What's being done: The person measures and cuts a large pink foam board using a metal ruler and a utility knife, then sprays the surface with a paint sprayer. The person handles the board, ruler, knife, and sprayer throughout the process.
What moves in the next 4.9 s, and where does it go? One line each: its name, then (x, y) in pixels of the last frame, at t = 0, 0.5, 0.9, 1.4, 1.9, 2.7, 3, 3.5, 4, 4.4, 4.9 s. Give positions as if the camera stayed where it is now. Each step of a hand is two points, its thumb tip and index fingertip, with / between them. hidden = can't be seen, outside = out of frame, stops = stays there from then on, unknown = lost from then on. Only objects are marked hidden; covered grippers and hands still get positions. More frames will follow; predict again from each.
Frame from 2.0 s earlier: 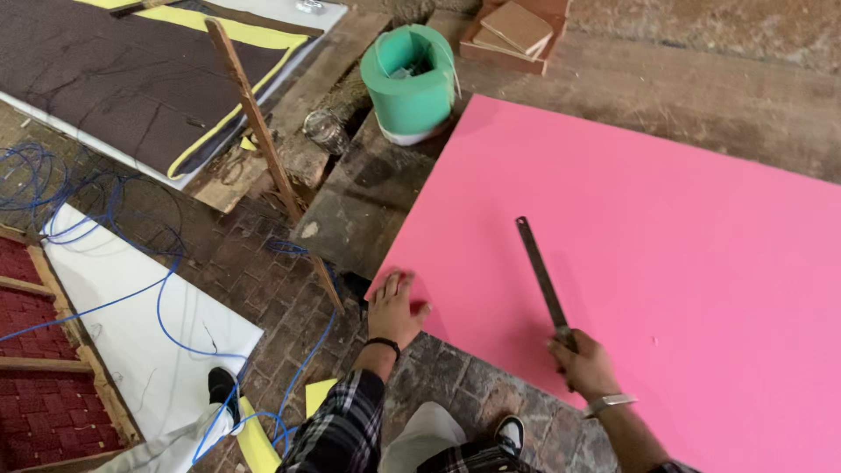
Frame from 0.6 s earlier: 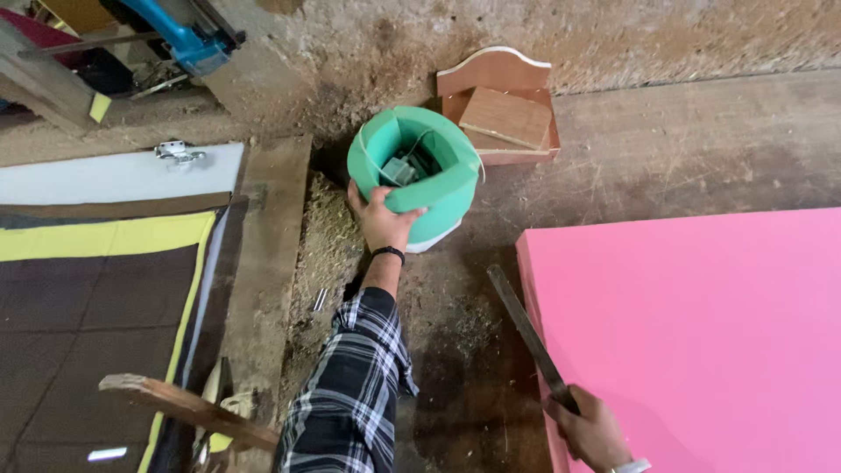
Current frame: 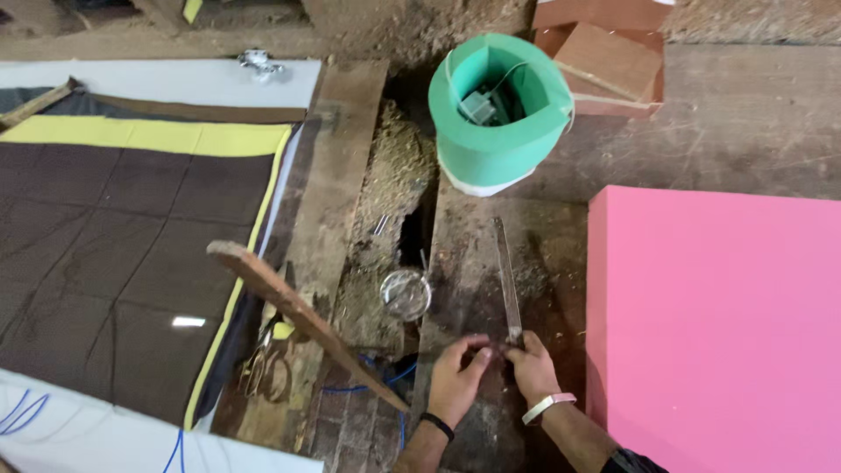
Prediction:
metal ruler-like blade: (507, 280) (464, 342) (467, 362) stops
large pink foam board: (723, 335) (723, 335) (783, 341) outside (783, 336) (685, 263) stops
left hand: (486, 346)/(483, 334) (447, 348)/(437, 338) (526, 361)/(502, 376) (518, 347)/(503, 351) (488, 328)/(467, 341) (704, 357)/(696, 352) (836, 422)/(809, 414) outside outside outside outside
right hand: (506, 348)/(503, 340) (499, 376)/(503, 357) (716, 424)/(703, 414) outside outside outside outside outside outside outside outside

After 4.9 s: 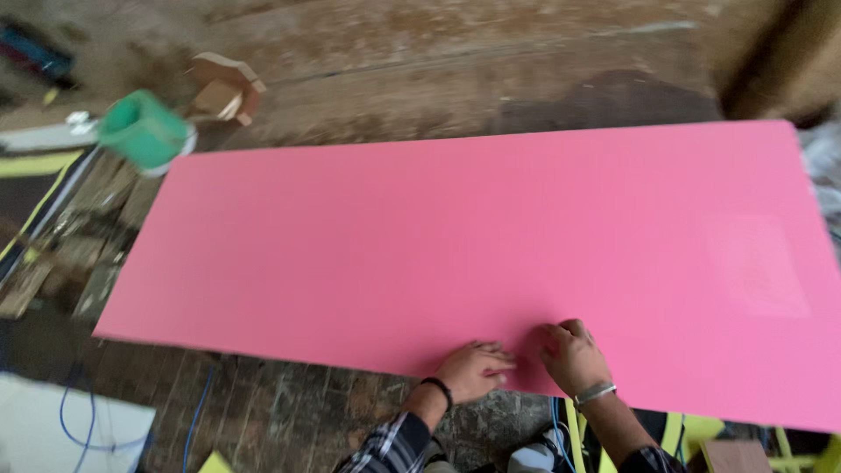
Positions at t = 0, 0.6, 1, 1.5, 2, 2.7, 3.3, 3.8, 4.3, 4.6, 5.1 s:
metal spray gun with blue hose: (81, 222) (81, 222) (81, 222) (81, 222) (81, 222) (83, 218) (40, 204) outside outside outside (62, 276)
left hand: (504, 381)/(511, 367) (327, 357)/(335, 351) (310, 344)/(316, 341) (270, 315)/(270, 316) (188, 307)/(194, 301) (165, 347)/(175, 342) (163, 350)/(172, 343) (150, 320)/(158, 314) (148, 310)/(158, 296) (177, 330)/(184, 324) (218, 347)/(223, 339)
right hand: (546, 343)/(547, 325) (581, 321)/(584, 316) (451, 319)/(438, 310) (277, 300)/(281, 306) (207, 281)/(220, 269) (174, 240)/(193, 207) (148, 220)/(160, 180) (123, 202)/(128, 148) (92, 254)/(108, 202) (107, 275)/(106, 223) (195, 351)/(220, 291)

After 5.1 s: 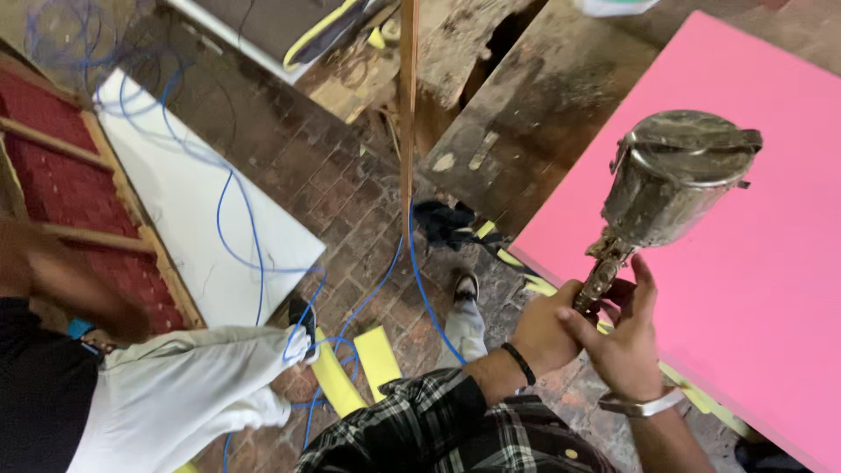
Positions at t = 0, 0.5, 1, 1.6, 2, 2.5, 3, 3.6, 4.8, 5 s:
metal spray gun with blue hose: (650, 204) (634, 180) (629, 195) (637, 217) (633, 261) (665, 263) (742, 189) (762, 125) outside outside
long wooden stick: (407, 105) (407, 105) (410, 38) (356, 65) (356, 81) (398, 47) (384, 18) stops
left hand: (591, 318)/(585, 303) (526, 285)/(536, 261) (433, 33)/(401, 28) (381, 69)/(360, 51) (375, 60)/(348, 37) (423, 46)/(383, 32) (510, 267)/(529, 259) (465, 281)/(456, 273) (499, 271)/(494, 273) (524, 290)/(516, 288)
right hand: (568, 309)/(640, 258) (576, 253)/(613, 231) (577, 283)/(589, 267) (591, 299)/(612, 281) (586, 327)/(615, 303) (606, 327)/(620, 314) (646, 255)/(683, 248) (666, 197)/(668, 196) (784, 124)/(795, 124) (825, 145)/outside

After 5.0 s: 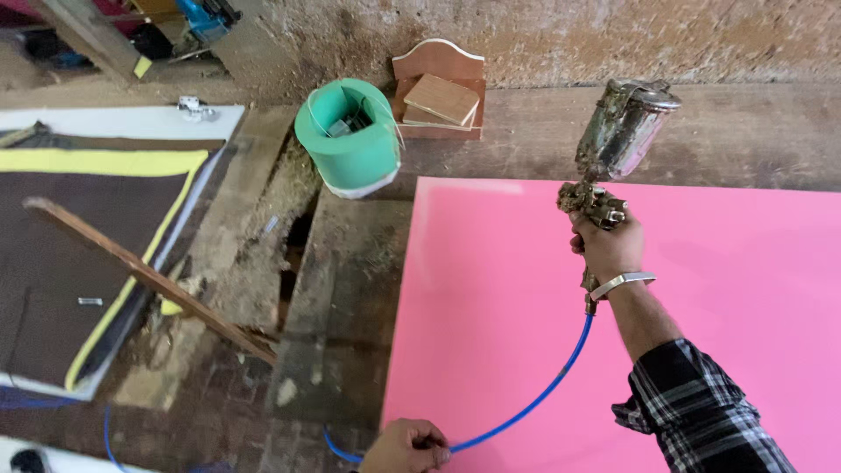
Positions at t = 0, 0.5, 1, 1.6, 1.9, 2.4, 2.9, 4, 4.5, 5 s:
metal spray gun with blue hose: (611, 158) (633, 150) (676, 160) (730, 166) (783, 169) (826, 175) outside outside outside outside
left hand: (449, 451)/(443, 449) outside (517, 465)/(490, 460) (539, 465)/(517, 459) (552, 460)/(533, 454) (594, 469)/(576, 467) outside (691, 465)/(672, 465) outside outside/(805, 472)
right hand: (576, 212)/(586, 204) (594, 208)/(597, 207) (638, 215)/(640, 215) (683, 223)/(685, 223) (720, 225)/(730, 217) (764, 232)/(768, 227) (820, 225)/(820, 221) outside outside outside

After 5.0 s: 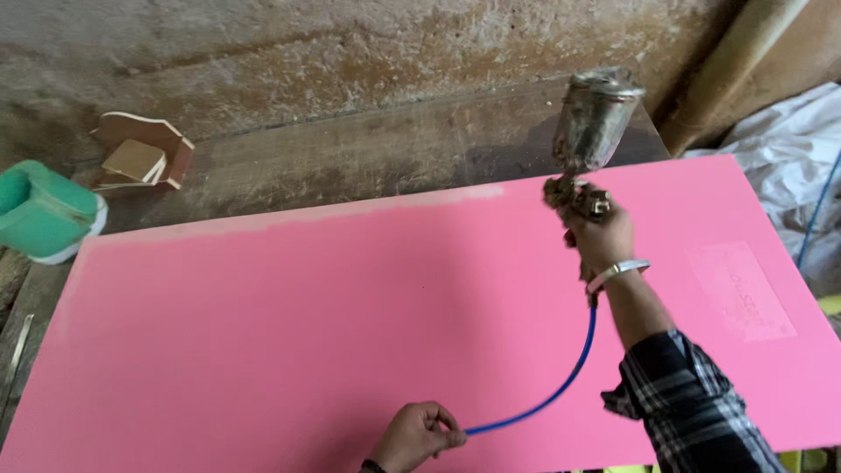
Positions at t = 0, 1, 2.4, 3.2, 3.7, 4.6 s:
metal spray gun with blue hose: (587, 151) (715, 143) outside outside outside outside
left hand: (464, 437)/(454, 434) (539, 417)/(526, 419) (589, 401)/(575, 402) (596, 425)/(579, 419) (590, 429)/(573, 421) outside/(586, 456)
right hand: (567, 211)/(578, 188) (673, 198)/(681, 194) (773, 198)/(782, 197) (789, 261)/(796, 264) (795, 255)/(804, 256) outside

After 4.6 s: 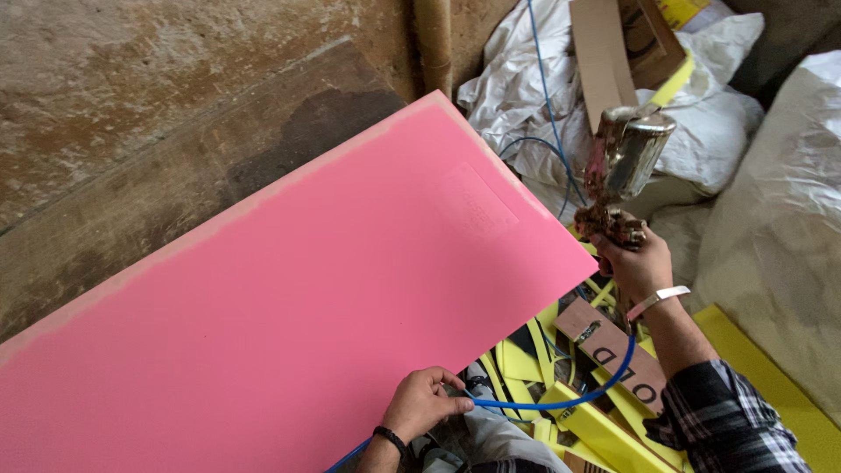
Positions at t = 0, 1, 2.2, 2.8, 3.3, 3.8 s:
metal spray gun with blue hose: (622, 177) (668, 207) (700, 244) (628, 264) (589, 272) (537, 300)
left hand: (470, 403)/(459, 392) (473, 419)/(464, 400) outside/(466, 450) outside outside outside
right hand: (595, 235)/(601, 226) (626, 272)/(639, 248) (651, 318)/(664, 296) (607, 338)/(610, 321) (570, 352)/(579, 314) (536, 378)/(537, 350)

